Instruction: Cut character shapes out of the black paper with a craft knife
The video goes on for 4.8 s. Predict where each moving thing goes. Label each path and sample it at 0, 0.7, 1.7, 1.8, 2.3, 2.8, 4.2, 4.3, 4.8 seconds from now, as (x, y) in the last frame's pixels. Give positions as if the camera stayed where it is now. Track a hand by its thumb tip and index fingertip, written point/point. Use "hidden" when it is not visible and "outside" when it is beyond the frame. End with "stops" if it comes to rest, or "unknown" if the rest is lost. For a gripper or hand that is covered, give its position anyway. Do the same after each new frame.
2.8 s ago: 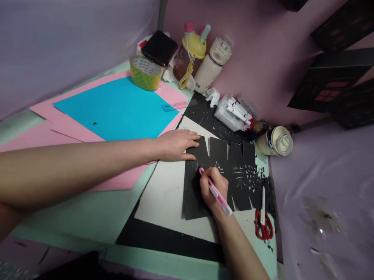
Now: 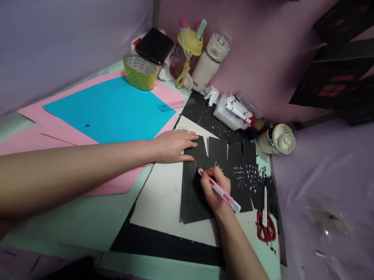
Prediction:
pink and white craft knife: (219, 190) (222, 190) (220, 191) (220, 190) (218, 186) (216, 189) (218, 190) (216, 189) (211, 193)

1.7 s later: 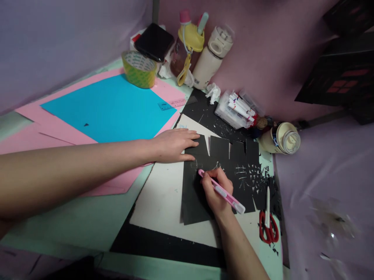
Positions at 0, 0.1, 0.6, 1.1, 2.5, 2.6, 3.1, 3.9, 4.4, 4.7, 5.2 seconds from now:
pink and white craft knife: (221, 191) (222, 191) (219, 186) (217, 189) (220, 191) (218, 190) (212, 194) (223, 189) (221, 185) (221, 183) (221, 180)
right hand: (205, 173)/(205, 182) (205, 172)/(206, 181) (203, 169)/(204, 175) (203, 170)/(203, 177) (204, 172)/(205, 179) (203, 172)/(204, 177) (200, 173)/(201, 181) (208, 170)/(208, 176) (205, 169)/(207, 175) (204, 168)/(205, 172) (206, 166)/(204, 170)

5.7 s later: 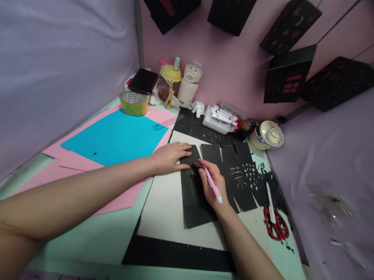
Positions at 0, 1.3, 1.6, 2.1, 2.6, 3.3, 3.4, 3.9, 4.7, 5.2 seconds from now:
pink and white craft knife: (212, 183) (215, 171) (215, 172) (216, 172) (217, 171) (220, 172) (221, 173) stops
left hand: (189, 167)/(191, 154) (189, 165)/(191, 168) (189, 165)/(191, 167) (189, 166)/(192, 169) (189, 168)/(194, 171) (193, 173)/(192, 175) (193, 174)/(193, 176) (192, 172)/(190, 175) stops
right hand: (202, 170)/(198, 161) (200, 166)/(201, 170) (200, 167)/(201, 172) (201, 167)/(204, 174) (202, 167)/(206, 175) (204, 168)/(209, 175) (205, 169)/(209, 176) (202, 171)/(206, 178) stops

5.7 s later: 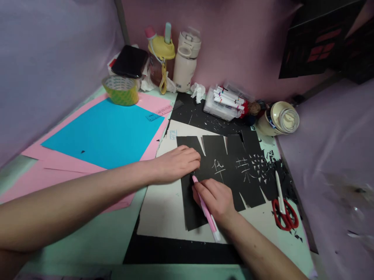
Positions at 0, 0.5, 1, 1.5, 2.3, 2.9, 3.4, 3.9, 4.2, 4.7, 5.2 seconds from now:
pink and white craft knife: (206, 208) (204, 209) (204, 210) (202, 211) (232, 186) (252, 198) (277, 176) (230, 172) (226, 180) (226, 178) (224, 180)
left hand: (193, 167)/(194, 171) (195, 167)/(194, 171) (196, 167)/(194, 172) (195, 167)/(194, 172) (191, 144)/(191, 139) (209, 169)/(205, 167) (199, 176)/(198, 150) (199, 183)/(198, 148) (198, 189)/(201, 150) stops
right hand: (196, 187)/(193, 189) (196, 186)/(197, 195) (197, 188)/(198, 197) (198, 187)/(197, 199) (215, 172)/(214, 162) (229, 171)/(243, 171) (263, 159)/(272, 159) (212, 165)/(208, 166) (207, 171)/(208, 175) stops

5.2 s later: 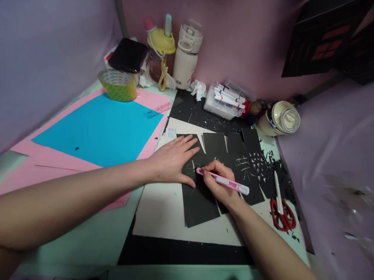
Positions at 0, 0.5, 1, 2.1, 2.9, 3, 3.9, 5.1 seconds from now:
pink and white craft knife: (223, 180) (214, 175) (204, 174) (209, 178) (243, 163) (242, 163) (230, 162) (222, 176)
right hand: (206, 171)/(206, 175) (201, 168)/(201, 159) (198, 166)/(194, 167) (197, 172)/(197, 171) (231, 150)/(238, 154) (230, 150)/(236, 154) (219, 153)/(220, 154) (201, 169)/(205, 174)

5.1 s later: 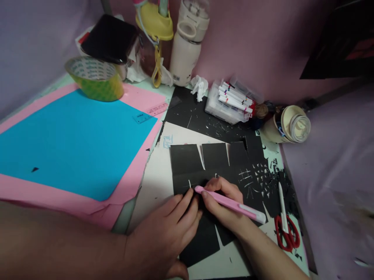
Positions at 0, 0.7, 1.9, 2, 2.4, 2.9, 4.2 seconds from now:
pink and white craft knife: (230, 204) (228, 198) (233, 193) (234, 193) (231, 198) (228, 197) (231, 194)
right hand: (203, 192)/(209, 199) (201, 190)/(206, 195) (206, 183)/(216, 191) (207, 183)/(217, 191) (205, 188)/(211, 194) (201, 189)/(206, 194) (203, 187)/(210, 192)

